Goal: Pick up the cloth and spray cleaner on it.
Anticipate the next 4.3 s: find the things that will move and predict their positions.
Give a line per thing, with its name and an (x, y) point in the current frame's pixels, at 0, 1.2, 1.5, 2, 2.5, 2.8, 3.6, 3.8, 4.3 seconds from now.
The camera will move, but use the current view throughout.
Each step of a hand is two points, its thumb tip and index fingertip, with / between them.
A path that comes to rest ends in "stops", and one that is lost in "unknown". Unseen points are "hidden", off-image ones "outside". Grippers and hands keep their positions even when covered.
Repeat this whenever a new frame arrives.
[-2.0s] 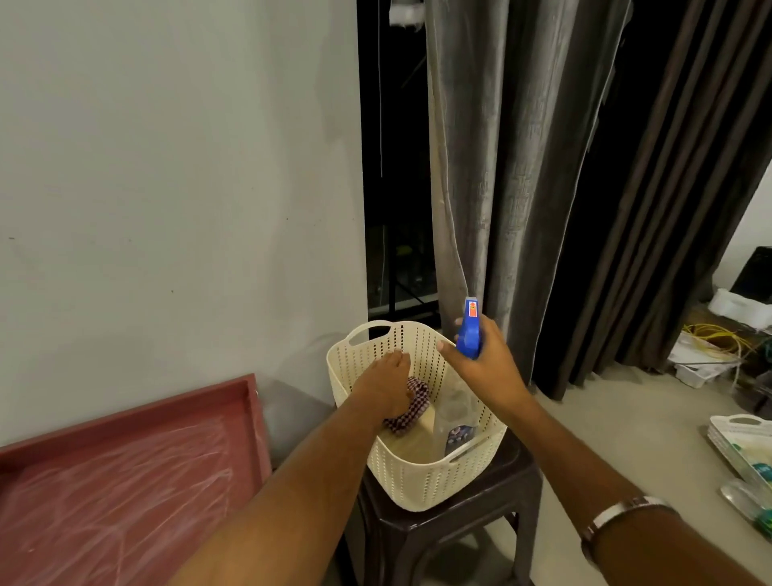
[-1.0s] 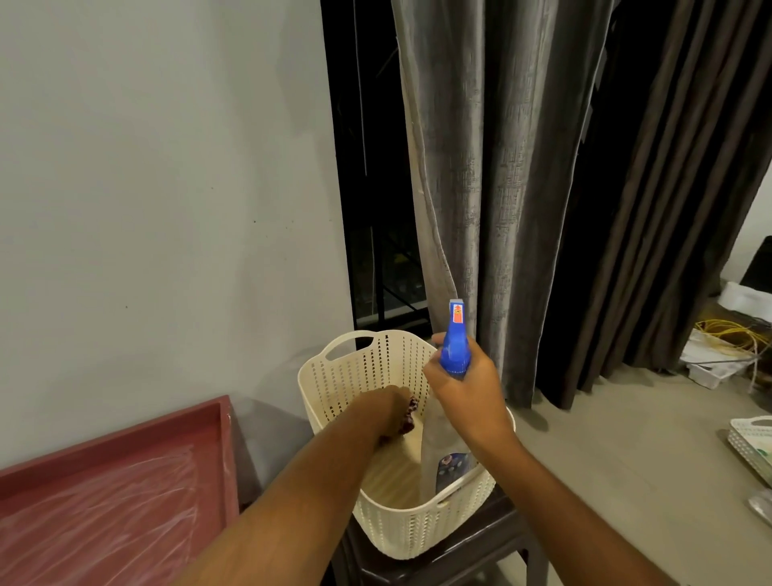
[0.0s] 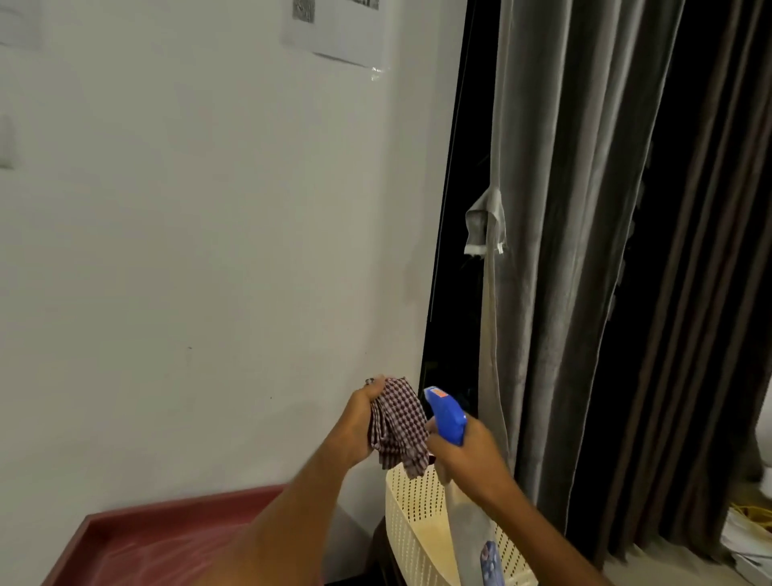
checkered cloth: (399, 425) (381, 399) (380, 395) (382, 396) (382, 393) (385, 394) (387, 394) (385, 401) (393, 404)
clear spray bottle with blue nozzle: (467, 501) (464, 530) (450, 548) (469, 559) (460, 577) (477, 585) (449, 585) (451, 564) (475, 541)
left hand: (382, 383)/(400, 397) (353, 336)/(386, 337) (357, 333)/(390, 337) (355, 332)/(388, 334) (356, 330)/(389, 333) (357, 330)/(390, 332) (363, 341)/(394, 343) (363, 342)/(396, 345) (372, 341)/(403, 343)
right hand: (423, 433)/(426, 428) (408, 425)/(418, 431) (395, 442)/(404, 450) (411, 450)/(419, 454) (405, 464)/(412, 470) (420, 474)/(429, 483) (386, 467)/(395, 478) (397, 450)/(407, 458) (428, 434)/(434, 440)

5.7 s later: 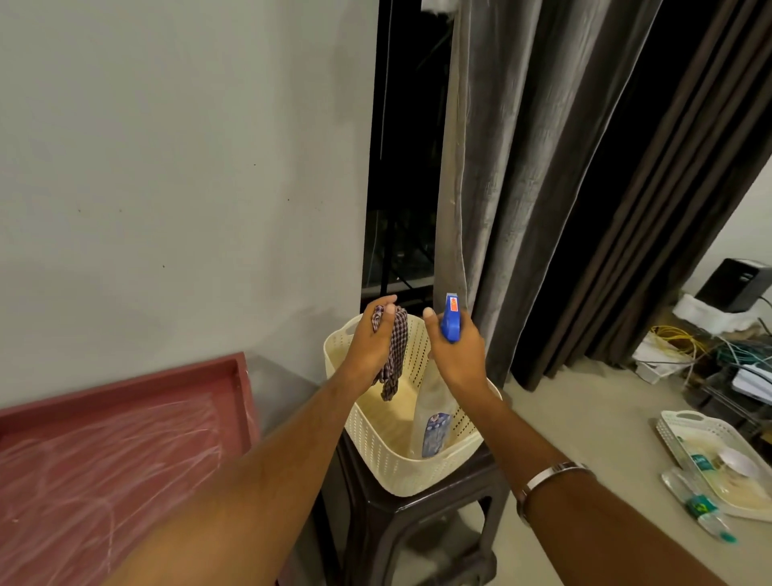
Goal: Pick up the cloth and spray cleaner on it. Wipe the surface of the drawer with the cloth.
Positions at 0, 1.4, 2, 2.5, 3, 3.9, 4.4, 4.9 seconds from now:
checkered cloth: (393, 350) (356, 347) (251, 377) (164, 488) (202, 485) (216, 502) (208, 503) (204, 483)
left hand: (391, 304)/(396, 299) (337, 262)/(354, 248) (200, 285)/(243, 276) (117, 415)/(154, 398) (123, 563)/(115, 523) (109, 571)/(93, 531) stops
right hand: (428, 310)/(434, 322) (370, 358)/(401, 319) (232, 367)/(252, 342) (124, 489)/(168, 433) (197, 506)/(207, 475) (208, 521)/(224, 481) (202, 522)/(211, 484) (196, 497)/(207, 460)

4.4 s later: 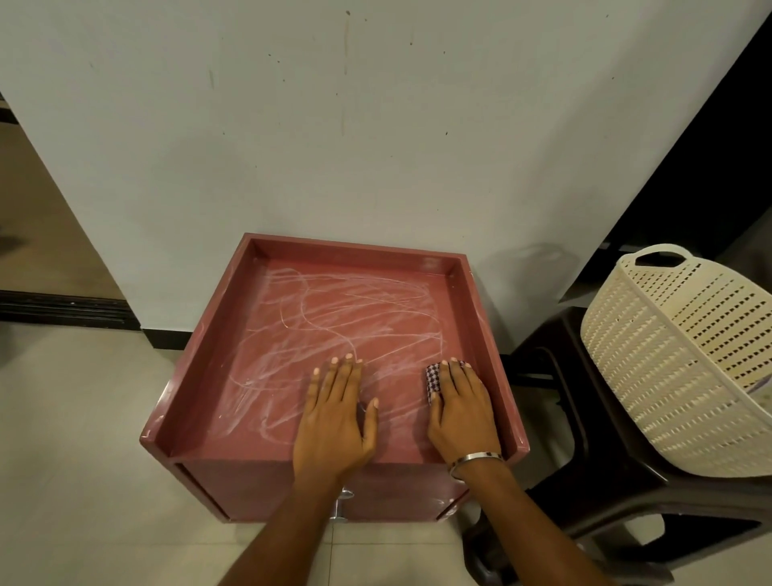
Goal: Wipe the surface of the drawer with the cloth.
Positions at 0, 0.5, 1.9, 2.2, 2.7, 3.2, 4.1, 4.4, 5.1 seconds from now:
checkered cloth: (440, 381) (435, 361) (426, 314) (434, 309) (431, 297) (430, 290) (416, 280) (400, 280) (401, 284)
right hand: (436, 395)/(442, 364) (429, 370)/(438, 342) (423, 323)/(430, 302) (432, 314)/(439, 296) (430, 303)/(438, 287) (430, 298)/(434, 289) (410, 287)/(417, 270) (393, 289)/(399, 270) (396, 293)/(402, 274)

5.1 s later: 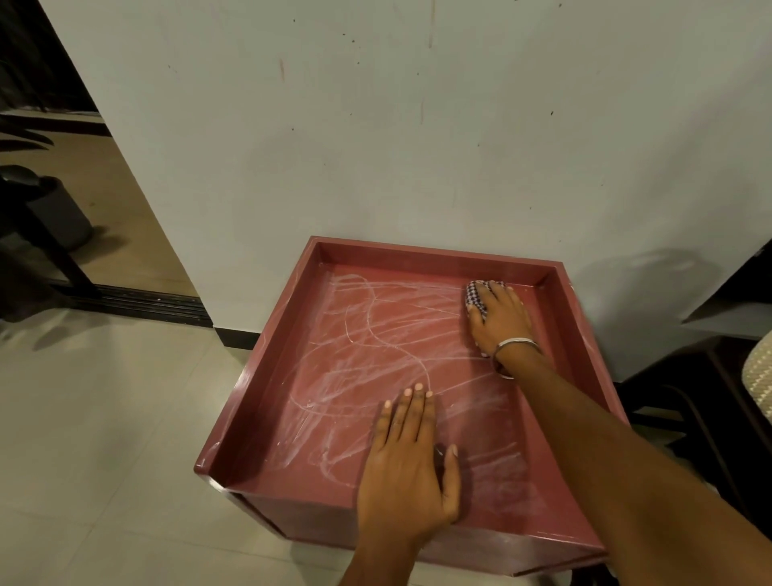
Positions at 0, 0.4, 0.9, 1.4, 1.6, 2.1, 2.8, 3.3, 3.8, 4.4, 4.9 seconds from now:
checkered cloth: (481, 296) (477, 305) (481, 313) (477, 328) (490, 333) (485, 348) (494, 372) (498, 388) (506, 405) (514, 428) (495, 431)
left hand: (453, 447)/(428, 393) (450, 447)/(427, 394) (450, 448)/(427, 395) (449, 447)/(425, 394) (450, 446)/(425, 393) (449, 447)/(425, 392) (449, 445)/(425, 388) (446, 446)/(424, 389) (440, 446)/(423, 390) (426, 447)/(413, 391) (380, 438)/(366, 383)
right hand: (476, 307)/(482, 284) (466, 317)/(473, 292) (469, 327)/(479, 300) (465, 345)/(475, 315) (480, 350)/(489, 320) (477, 366)/(486, 334) (483, 390)/(496, 356) (485, 408)/(498, 371) (494, 426)/(509, 388) (498, 451)/(518, 412) (478, 456)/(498, 414)

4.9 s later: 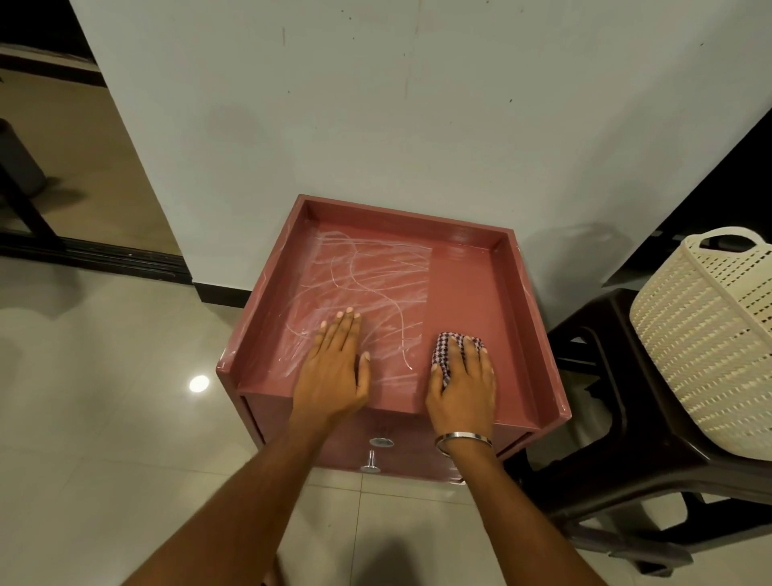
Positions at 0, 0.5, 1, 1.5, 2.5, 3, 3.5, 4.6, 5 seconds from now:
checkered cloth: (452, 350) (432, 345) (412, 336) (402, 324) (402, 296) (402, 287) (399, 274) (403, 256) (413, 249)
left hand: (364, 352)/(353, 313) (342, 348)/(333, 307) stops
right hand: (439, 368)/(455, 339) (418, 362)/(434, 332) (402, 352)/(416, 322) (389, 339)/(404, 310) (390, 309)/(401, 284) (390, 300)/(402, 275) (389, 286)/(399, 262) (393, 268)/(401, 247) (400, 258)/(410, 240)

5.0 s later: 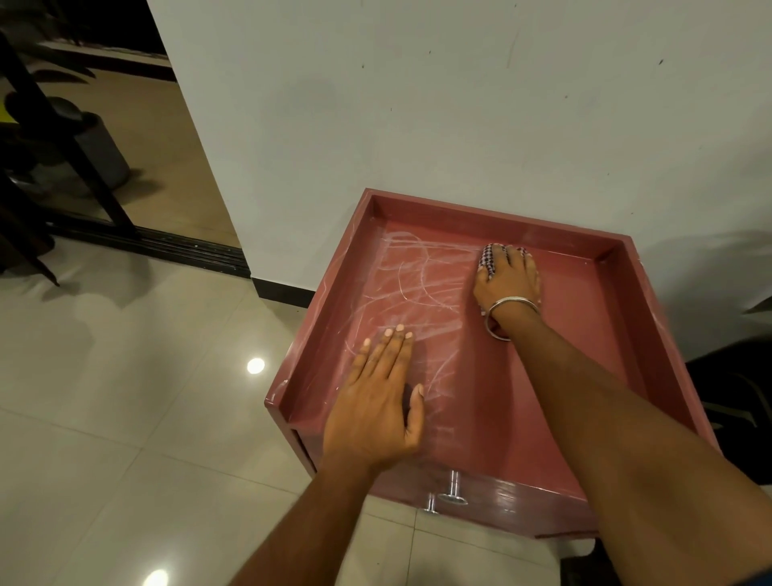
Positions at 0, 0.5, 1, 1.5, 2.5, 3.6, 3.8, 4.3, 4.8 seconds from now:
checkered cloth: (499, 257) (497, 247) (484, 242) (474, 240) (455, 259) (434, 288) (458, 297) (459, 322) (443, 347)
left hand: (418, 384)/(406, 331) (419, 386)/(407, 332) (418, 384)/(406, 332) (418, 384)/(406, 332) (417, 384)/(403, 330) (415, 382)/(400, 327) (415, 381)/(400, 325) (379, 370)/(372, 314) (350, 355)/(341, 298)
right hand: (484, 268)/(495, 246) (484, 258)/(497, 237) (466, 252)/(481, 232) (463, 251)/(480, 231) (445, 271)/(460, 247) (422, 305)/(440, 274) (444, 314)/(464, 284) (444, 340)/(465, 306) (428, 367)/(450, 330)

